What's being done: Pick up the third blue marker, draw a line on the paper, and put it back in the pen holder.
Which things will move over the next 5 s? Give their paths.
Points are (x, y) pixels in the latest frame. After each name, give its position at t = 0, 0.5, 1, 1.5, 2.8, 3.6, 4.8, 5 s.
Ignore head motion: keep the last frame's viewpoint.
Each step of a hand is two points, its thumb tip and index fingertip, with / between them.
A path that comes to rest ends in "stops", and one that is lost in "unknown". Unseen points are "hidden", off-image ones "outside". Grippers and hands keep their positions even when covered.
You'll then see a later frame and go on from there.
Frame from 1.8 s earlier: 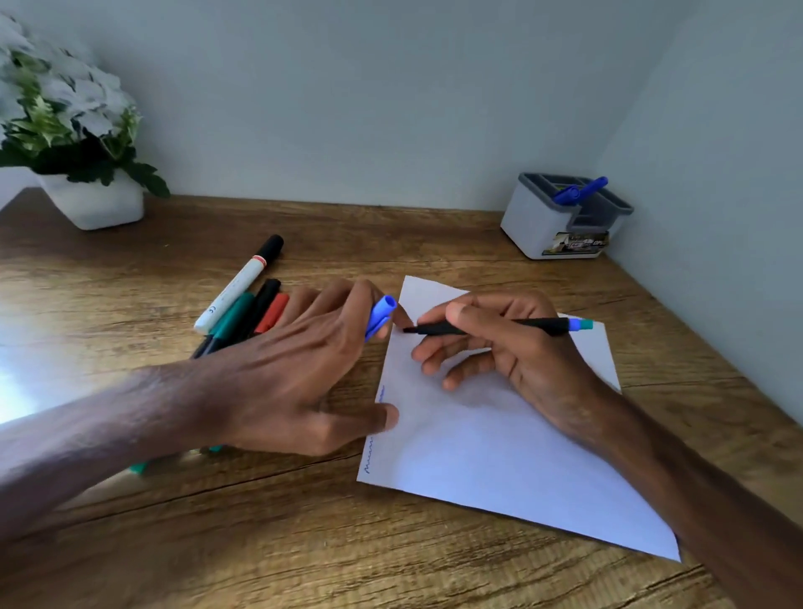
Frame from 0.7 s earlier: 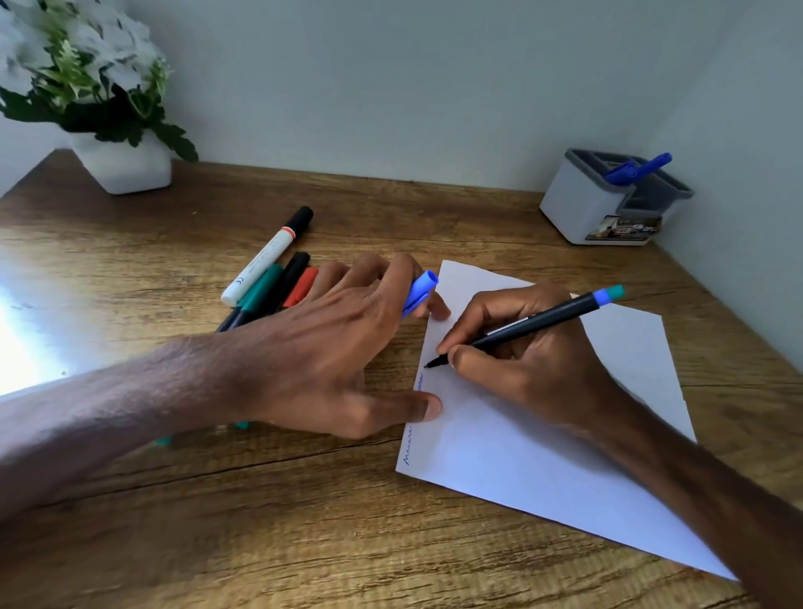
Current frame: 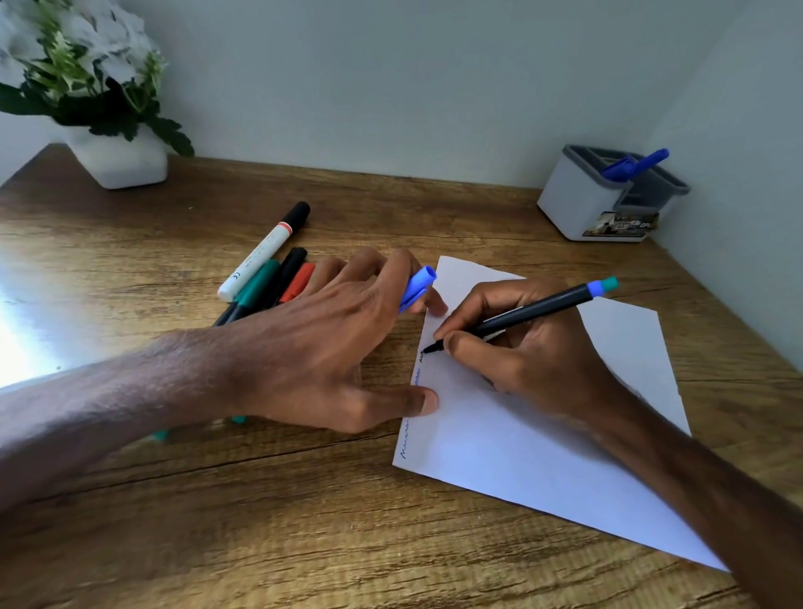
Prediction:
black marker with blue band: (524, 314) (522, 309) (525, 303) (523, 299) (566, 285) (525, 292) (604, 233) (642, 184)
blue marker cap: (418, 285) (417, 285) (418, 286) (417, 287) (410, 279) (425, 294) (644, 165) (711, 127)
left hand: (449, 408)/(412, 309) (450, 407)/(415, 304) (452, 405)/(409, 308) (449, 405)/(413, 307) (429, 292)/(431, 280) (451, 304)/(445, 312) (577, 221)/(570, 210) (527, 319)/(531, 286)
right hand: (448, 340)/(442, 343) (452, 333)/(443, 336) (453, 324)/(448, 330) (454, 318)/(448, 324) (513, 271)/(477, 269) (464, 301)/(461, 277) (606, 212)/(622, 184) (649, 175)/(724, 101)

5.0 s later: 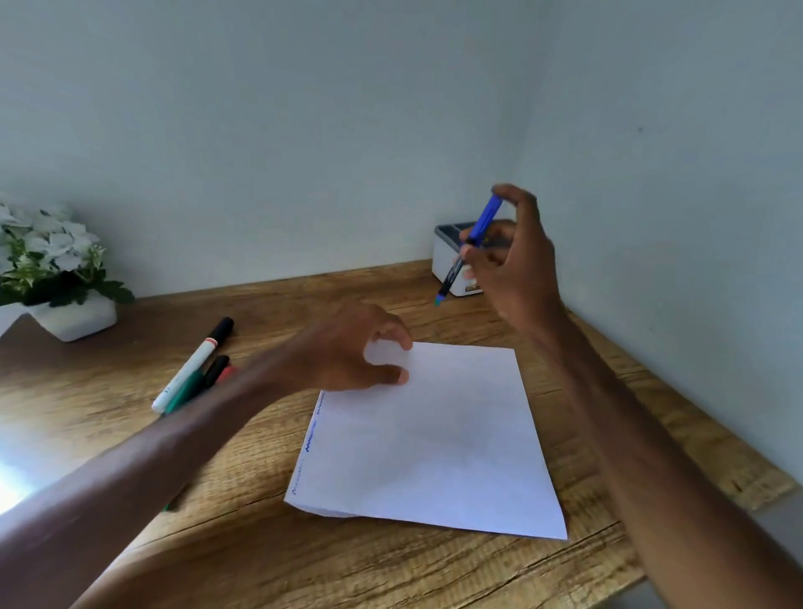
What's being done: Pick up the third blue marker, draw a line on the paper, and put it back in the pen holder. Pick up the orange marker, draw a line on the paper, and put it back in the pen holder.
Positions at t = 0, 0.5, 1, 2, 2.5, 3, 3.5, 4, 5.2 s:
black marker with blue band: (462, 257) (487, 214) (474, 240) stops
blue marker cap: (486, 216) (504, 191) (475, 235) stops
black marker with orange band: hidden hidden hidden (190, 457) (190, 457) (193, 463) (209, 449) (278, 384) (356, 327)
orange marker cap: hidden (236, 379) (236, 379) hidden hidden (230, 396) (257, 365) (222, 330) (268, 354)
left hand: (405, 373)/(409, 346) (409, 373)/(413, 350) (409, 372)/(414, 351) (380, 333)/(382, 335) (244, 349)/(250, 336) (240, 387)/(203, 392) (270, 371)/(233, 395) (227, 331)/(237, 333) (257, 355)/(263, 362)
right hand: (466, 250)/(491, 197) (511, 186)/(510, 175) (492, 224)/(479, 221) (401, 279)/(381, 293) (332, 372)/(318, 394) (332, 373)/(314, 401) (329, 370)/(313, 398) (256, 358)/(257, 370) (314, 330)/(351, 347)

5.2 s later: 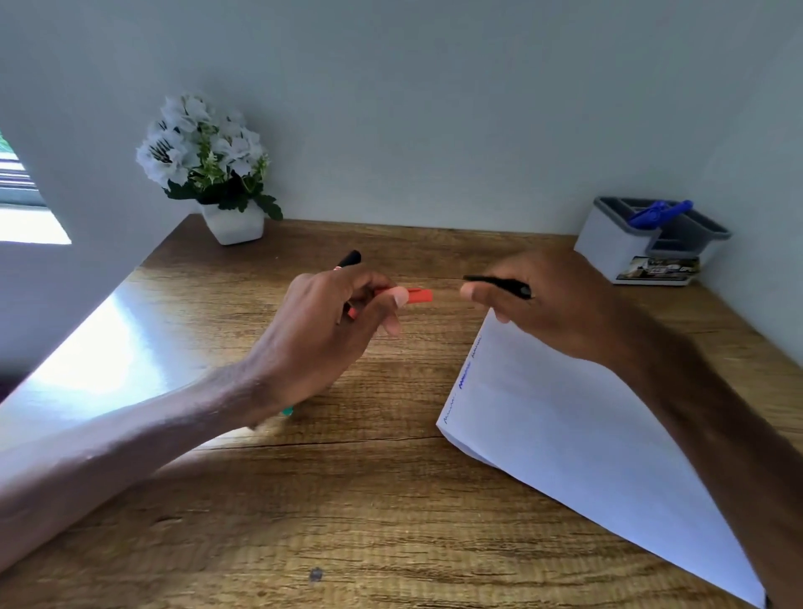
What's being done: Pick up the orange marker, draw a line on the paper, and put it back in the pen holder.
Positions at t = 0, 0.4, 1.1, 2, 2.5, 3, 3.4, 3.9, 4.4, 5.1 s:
black marker with orange band: (514, 288) (500, 341) (541, 216) (516, 329) (512, 338) (512, 336) (513, 332) (512, 328) (512, 324) (541, 301)
orange marker cap: (409, 296) (419, 314) (428, 330) (426, 325) (427, 326) (427, 327) (427, 327) (427, 328) (426, 328) (413, 296)
white paper sheet: (587, 427) (580, 450) (558, 445) stops
left hand: (403, 294)/(403, 302) (403, 298)/(402, 340) (452, 428)/(445, 338) (451, 436)/(428, 339) (453, 438)/(427, 342) (453, 438)/(426, 343) (453, 440)/(428, 345) (451, 442)/(426, 346) (449, 441)/(425, 348) (416, 311)/(403, 341)
right hand: (463, 282)/(490, 310) (444, 303)/(468, 343) (481, 259)/(474, 253) (457, 361)/(452, 365) (455, 371)/(447, 373) (452, 367)/(446, 369) (453, 363)/(448, 365) (453, 356)/(451, 361) (454, 348)/(452, 353) (480, 301)/(474, 294)

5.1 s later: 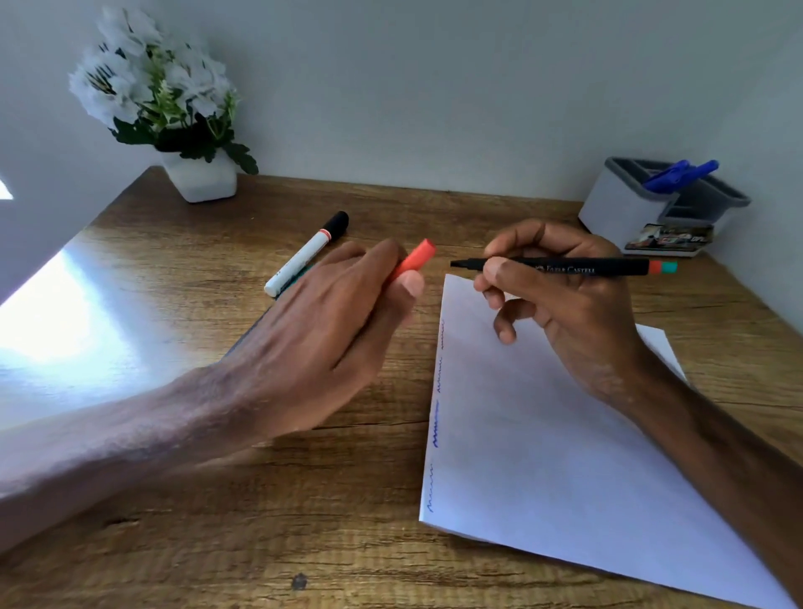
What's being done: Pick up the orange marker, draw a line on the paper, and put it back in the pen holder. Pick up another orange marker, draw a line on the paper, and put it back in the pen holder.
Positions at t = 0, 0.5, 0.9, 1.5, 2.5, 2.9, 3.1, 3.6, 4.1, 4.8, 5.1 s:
black marker with orange band: (565, 266) (566, 277) (565, 277) (519, 278) (646, 215) (745, 108) (697, 140) (660, 164) stops
orange marker cap: (414, 259) (415, 286) (418, 290) (423, 296) (671, 167) outside (743, 104) (669, 158) stops
black marker with orange band: (314, 313) (314, 313) (314, 313) (314, 313) (314, 313) (314, 313) (314, 313) (314, 313) (314, 313) (314, 313) (310, 335)
left hand: (417, 277)/(401, 311) (421, 295)/(420, 287) (421, 300)/(423, 280) (441, 299)/(427, 314) (604, 237)/(591, 220) (554, 323)/(563, 306) (552, 322)/(563, 306) (555, 320)/(562, 303) (530, 266)/(539, 259) (332, 265)/(322, 250) (348, 295)/(326, 264)
right hand: (489, 266)/(482, 259) (509, 267)/(479, 271) (501, 270)/(478, 271) (468, 291)/(465, 290) (642, 189)/(655, 159) outside (741, 108)/(742, 84) (677, 166)/(701, 123) (582, 175)/(577, 171) (431, 317)/(423, 317) (428, 315)/(421, 313)

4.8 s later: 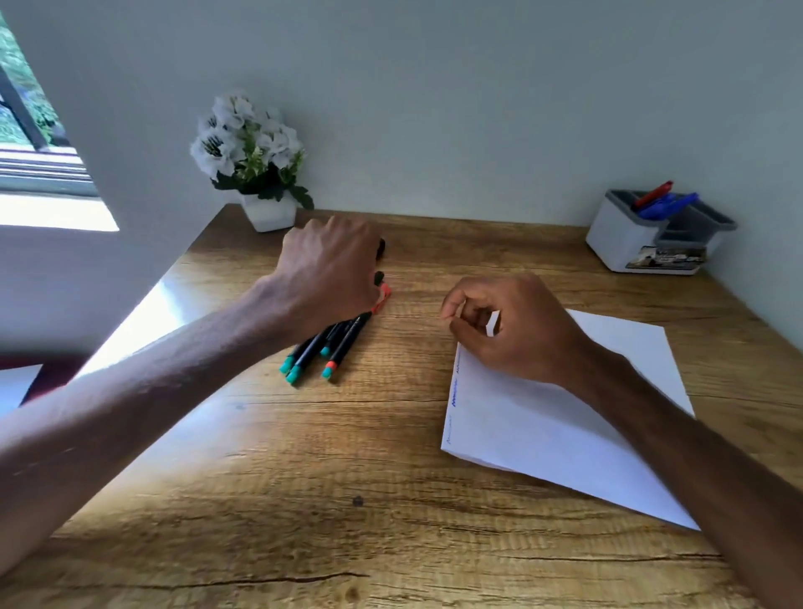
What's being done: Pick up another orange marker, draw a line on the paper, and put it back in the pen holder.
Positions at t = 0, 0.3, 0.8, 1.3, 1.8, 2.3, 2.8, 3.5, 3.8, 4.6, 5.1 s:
black marker with orange band: (355, 330) (357, 337) (415, 307) (459, 305) (515, 288) (496, 306) (538, 283) (524, 277) (533, 287) stops
orange marker cap: (381, 296) (389, 299) (438, 257) (462, 243) (472, 235) (449, 270) (427, 303) (447, 349) (445, 362) (439, 359) (439, 359)
left hand: (375, 281)/(367, 270) (387, 305)/(369, 281) (444, 273)/(417, 293) (459, 275)/(459, 271) (449, 280)/(442, 269) (447, 312)/(465, 268) (417, 310)/(433, 311) (487, 367)/(486, 328) stops
right hand: (453, 322)/(446, 322) (450, 320)/(445, 319) (474, 279)/(468, 281) (471, 259)/(461, 269) (487, 251)/(468, 253) (451, 306)/(448, 312) (530, 265)/(514, 263) (484, 278)/(474, 282) (482, 307)/(483, 311) (481, 314)/(482, 321) (482, 314)/(480, 319)

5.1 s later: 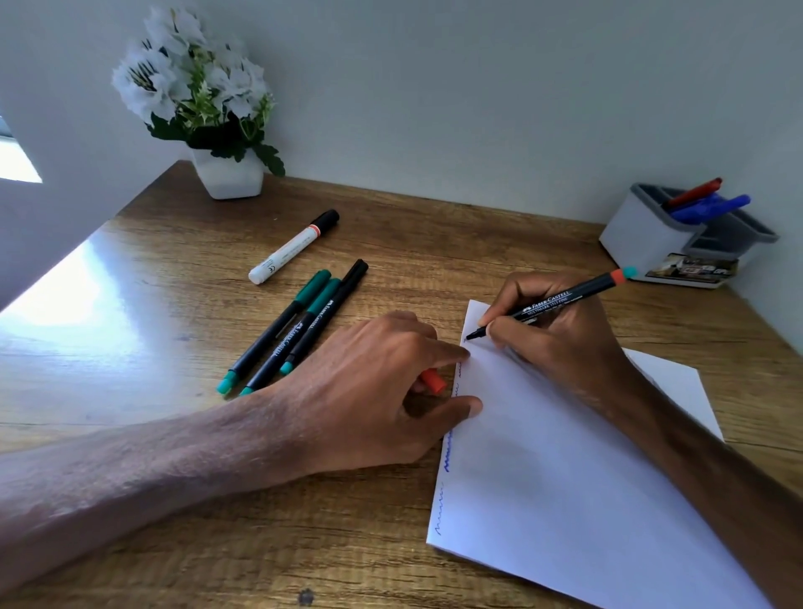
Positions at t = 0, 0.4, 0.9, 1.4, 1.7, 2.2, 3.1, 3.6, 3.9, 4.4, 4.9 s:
black marker with orange band: (553, 303) (555, 300) (555, 296) (554, 294) (552, 291) (566, 273) (568, 284) (536, 281) (524, 283) (505, 267) (612, 233)
orange marker cap: (432, 379) (431, 381) (432, 382) (432, 383) (432, 382) (428, 314) (438, 304) (442, 298) (458, 303) (437, 274) (579, 192)
left hand: (498, 403)/(489, 338) (499, 402)/(491, 337) (501, 401)/(493, 336) (502, 402)/(492, 338) (500, 401)/(491, 336) (421, 305)/(457, 321) (432, 308)/(461, 294) (442, 300)/(469, 278) (457, 304)/(474, 254) (457, 278)/(451, 271) (519, 240)/(519, 234)
right hand: (487, 323)/(483, 329) (487, 319)/(486, 327) (489, 314)/(490, 321) (491, 308)/(493, 317) (492, 304)/(490, 313) (511, 270)/(494, 262) (508, 284)/(498, 289) (488, 284)/(489, 287) (477, 298)/(477, 296) (529, 272)/(525, 254) (587, 228)/(584, 201)

